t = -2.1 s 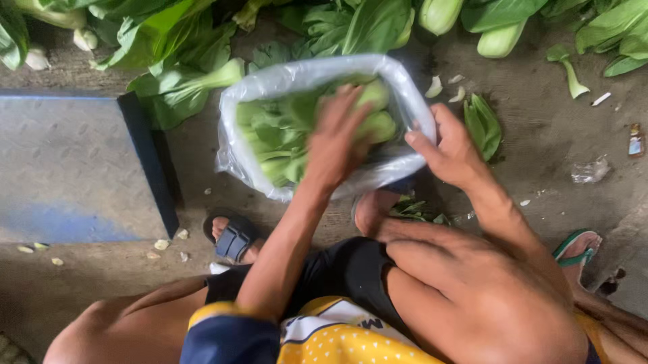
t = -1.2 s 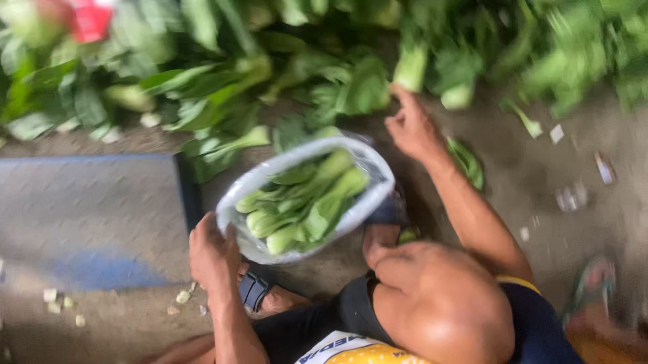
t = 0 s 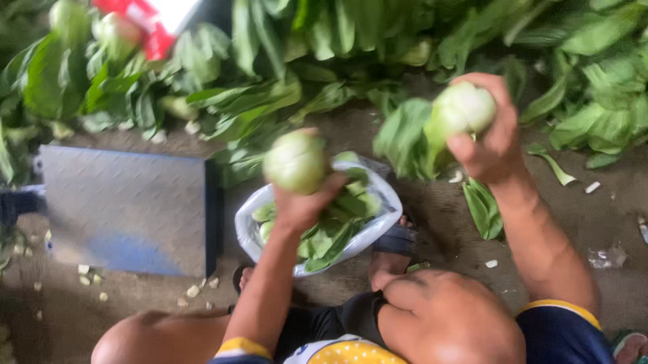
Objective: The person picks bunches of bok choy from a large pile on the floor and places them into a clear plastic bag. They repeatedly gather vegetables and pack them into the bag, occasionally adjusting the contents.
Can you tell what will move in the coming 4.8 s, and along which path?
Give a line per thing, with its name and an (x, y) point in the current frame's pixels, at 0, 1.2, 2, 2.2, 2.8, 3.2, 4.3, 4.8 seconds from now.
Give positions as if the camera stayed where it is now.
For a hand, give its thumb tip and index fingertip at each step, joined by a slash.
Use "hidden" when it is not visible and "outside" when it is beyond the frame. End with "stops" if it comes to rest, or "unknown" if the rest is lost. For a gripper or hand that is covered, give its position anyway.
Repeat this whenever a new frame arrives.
clear plastic bag: (318, 217) (318, 217) (318, 217) (318, 217) (318, 217) (318, 217) (318, 217) (318, 190)
bok choy head: (297, 164) (277, 140) (257, 205) (251, 209) (258, 203) (242, 206) (290, 207) (296, 218)
bok choy head: (456, 116) (317, 129) (285, 187) (280, 189) (288, 204) (277, 203) (292, 175) (285, 199)
bok choy head: hidden (521, 109) (270, 171) (294, 154) (326, 190) (314, 185) (291, 150) (283, 182)
left hand: (344, 183)/(316, 141) (319, 161)/(304, 113) (298, 206)/(278, 174) (294, 209)/(285, 183) (291, 227)/(298, 201) (283, 226)/(285, 204) (311, 218)/(273, 180) (249, 220)/(250, 219)
right hand: (440, 139)/(453, 81) (500, 108)/(536, 92) (269, 188)/(280, 116) (287, 182)/(292, 133) (351, 107)/(348, 94) outside (316, 224)/(307, 146) (318, 235)/(297, 173)

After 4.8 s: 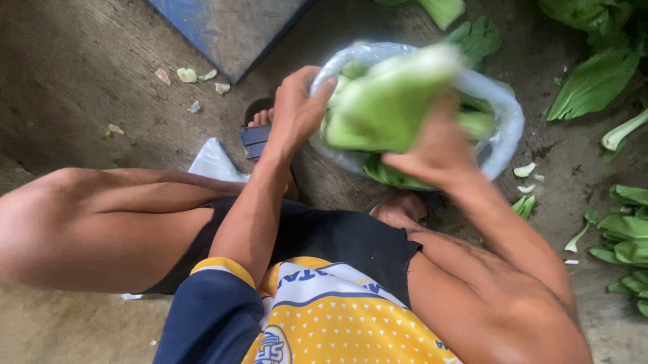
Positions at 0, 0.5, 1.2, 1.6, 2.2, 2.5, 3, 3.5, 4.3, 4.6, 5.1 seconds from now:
clear plastic bag: (417, 116) (406, 108) (407, 138) (417, 138) (402, 119) (404, 126) (410, 127) (421, 114) (433, 147) (443, 136) (544, 176)
bok choy head: (364, 119) (349, 140) (338, 144) (341, 126) (341, 126) (341, 126) (341, 126) (341, 126) (341, 126) (341, 126) hidden
bok choy head: (390, 99) (352, 114) hidden hidden hidden hidden hidden (373, 98) (373, 98) (373, 98) hidden
bok choy head: (413, 83) (356, 84) hidden hidden hidden hidden hidden (378, 88) hidden hidden hidden
left hand: (332, 84)/(327, 80) (375, 30)/(370, 37) (382, 55)/(378, 45) (396, 34)/(393, 24) (320, 106)/(310, 96) (332, 118)/(316, 106) (409, 35)/(391, 23) (340, 97)/(327, 59) (345, 149)/(335, 114) (335, 138)/(321, 120) (458, 92)/(495, 30)
right hand: (388, 165)/(435, 87) (364, 91)/(370, 59) (331, 144)/(353, 82) (331, 159)/(345, 85) (328, 142)/(352, 67) (327, 137)/(351, 71) (338, 102)/(364, 53) (481, 116)/(502, 98) (512, 171)/(523, 163) (516, 164)/(526, 145) (511, 31)/outside

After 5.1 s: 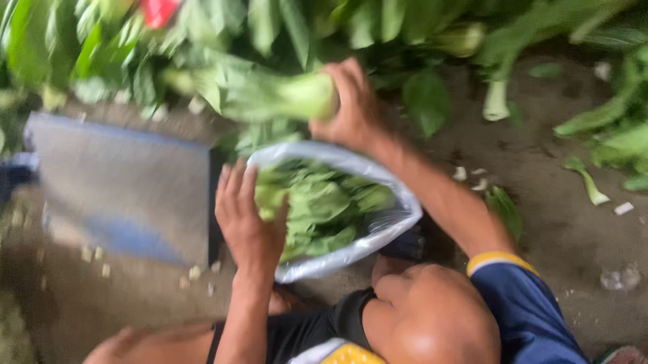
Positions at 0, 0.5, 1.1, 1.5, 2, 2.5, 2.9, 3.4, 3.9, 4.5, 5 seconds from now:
bok choy head: (289, 97) (319, 208) (347, 217) (346, 194) (282, 193) (329, 190) (288, 214) (263, 218) (222, 209) (231, 216) (253, 193)
bok choy head: hidden outside outside (415, 190) (328, 177) (374, 169) (324, 210) (302, 216) (268, 197) (275, 204) (294, 173)
slender bok choy head: hidden hidden hidden hidden (442, 66) (430, 152) (375, 201) (360, 198) (313, 161) (319, 173) (343, 143)
large bok choy head: hidden hidden hidden hidden hidden hidden hidden hidden (579, 87) (413, 155) (397, 154)
left hand: (288, 193)/(256, 166) (365, 226)/(311, 161) (399, 244)/(362, 166) (393, 229)/(372, 158) (325, 211)/(317, 183) (385, 211)/(360, 168) (348, 240)/(318, 179) (320, 243)/(284, 183) (290, 210)/(250, 159) (294, 233)/(262, 166) (302, 209)/(296, 173)
right hand: (315, 125)/(323, 82) (552, 25)/outside (624, 110)/outside (421, 216)/(429, 145) (449, 90)/(471, 56) (444, 183)/(467, 107) (453, 204)/(398, 138) outside (595, 86)/outside (403, 209)/(456, 135) (349, 200)/(429, 140)

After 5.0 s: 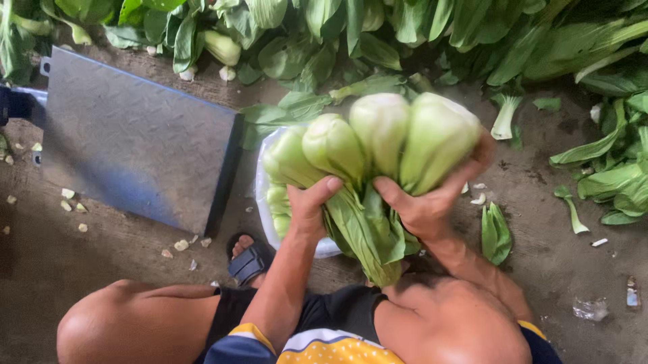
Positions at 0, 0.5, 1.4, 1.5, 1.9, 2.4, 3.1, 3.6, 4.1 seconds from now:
clear plastic bag: (309, 197) (309, 197) (309, 197) (309, 197) (337, 197) (342, 195) (352, 184) (368, 182) (358, 187)
bok choy head: (291, 159) (282, 159) (229, 203) (227, 189) hidden hidden hidden hidden hidden
bok choy head: (334, 148) (326, 144) (254, 171) (253, 159) hidden hidden hidden hidden hidden
slender bok choy head: (380, 131) (374, 139) (550, 184) stops
large bok choy head: (435, 144) (421, 144) (327, 168) (316, 170) (363, 188) (389, 183) (377, 207) (402, 203) hidden
left hand: (334, 183)/(329, 152) (330, 176)/(324, 154) (309, 228)/(298, 194) (298, 225)/(290, 187) (356, 234)/(360, 198) (380, 219)/(364, 159) (393, 178)/(390, 163) (397, 166)/(397, 164) (413, 189)/(409, 169)
right hand: (382, 181)/(470, 133) (379, 187)/(462, 143) (351, 216)/(345, 164) (398, 198)/(372, 161) (411, 175)/(409, 174) (394, 155)/(394, 156) (386, 141)/(390, 142) (413, 140)/(411, 139) (397, 181)/(402, 176)

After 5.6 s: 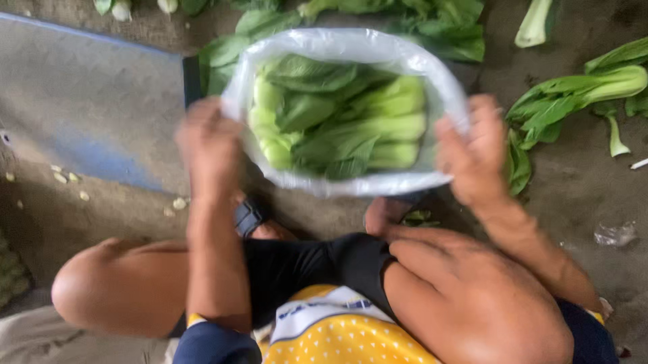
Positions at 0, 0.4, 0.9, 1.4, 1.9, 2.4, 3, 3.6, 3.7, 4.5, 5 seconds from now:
clear plastic bag: (344, 111) (339, 109) (336, 113) (314, 138) (300, 121) stops
slender bok choy head: (582, 93) (582, 93) (582, 93) (582, 93) (441, 118) (386, 137) (369, 100) (411, 106) (410, 110) (297, 119) hidden
large bok choy head: hidden hidden hidden hidden hidden hidden outside (587, 111) (578, 110) (371, 125) (360, 146)
bok choy head: hidden hidden hidden hidden hidden hidden hidden hidden hidden outside (519, 168)
left hand: (225, 125)/(223, 105) (254, 137)/(244, 126) (224, 106)/(204, 89) (213, 125)/(192, 107) (493, 144)/(475, 106) (463, 173)/(458, 101) (477, 135)/(450, 45) (528, 171)/(519, 52) (519, 173)/(513, 58) (382, 168)/(375, 93) (368, 186)/(385, 132)
right hand: (441, 118)/(454, 108) (443, 122)/(454, 105) (443, 109)/(453, 109) (534, 102)/(541, 94) (562, 128)/(586, 107) outside (642, 166)/outside (592, 159)/(596, 41) (579, 158)/(583, 45) outside (484, 201)/(489, 152)

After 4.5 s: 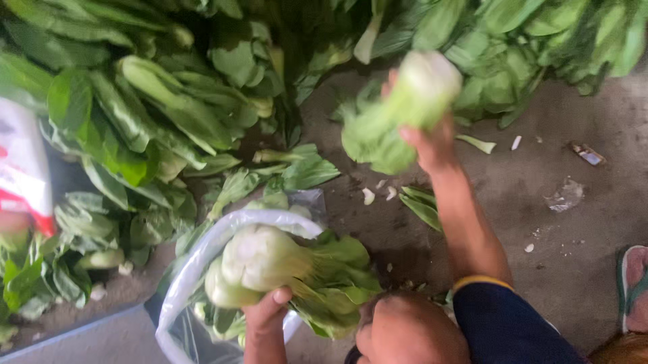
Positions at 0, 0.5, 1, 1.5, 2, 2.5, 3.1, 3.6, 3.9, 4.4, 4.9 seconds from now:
clear plastic bag: (228, 288) (228, 288) (228, 288) (228, 288) (228, 288) (228, 288) (227, 245) (218, 244) (213, 249) (213, 237) (230, 239)
slender bok choy head: (223, 286) hidden hidden hidden (257, 276) hidden hidden hidden hidden hidden hidden
large bok choy head: (265, 260) (285, 269) (258, 280) (239, 270) (250, 270) (222, 269) (216, 283) (234, 287) (245, 295) hidden hidden
bok choy head: (415, 99) (358, 236) (321, 256) (297, 228) (235, 254) (173, 232) (181, 287) (185, 290) (174, 298) (152, 312) (152, 312)
bok choy head: hidden hidden hidden (509, 81) (262, 177) (203, 180) hidden hidden hidden hidden hidden
left hand: (283, 288)/(263, 234) (306, 296)/(303, 244) (271, 324)/(275, 278) (262, 295)/(260, 246) (276, 299)/(268, 248) (221, 339)/(146, 289) (154, 298)/(167, 285) (133, 255)/(130, 247) (128, 262)/(124, 253) (172, 311)/(136, 314) (195, 340)/(188, 329)
right hand: (402, 129)/(411, 72) (363, 264)/(349, 225) outside (516, 87)/(535, 43) (286, 221)/(275, 152) (272, 267)/(238, 173) (273, 286)/(198, 240) (184, 265)/(171, 242) (209, 279)/(170, 267) (215, 306)/(197, 301) (239, 320)/(224, 318)

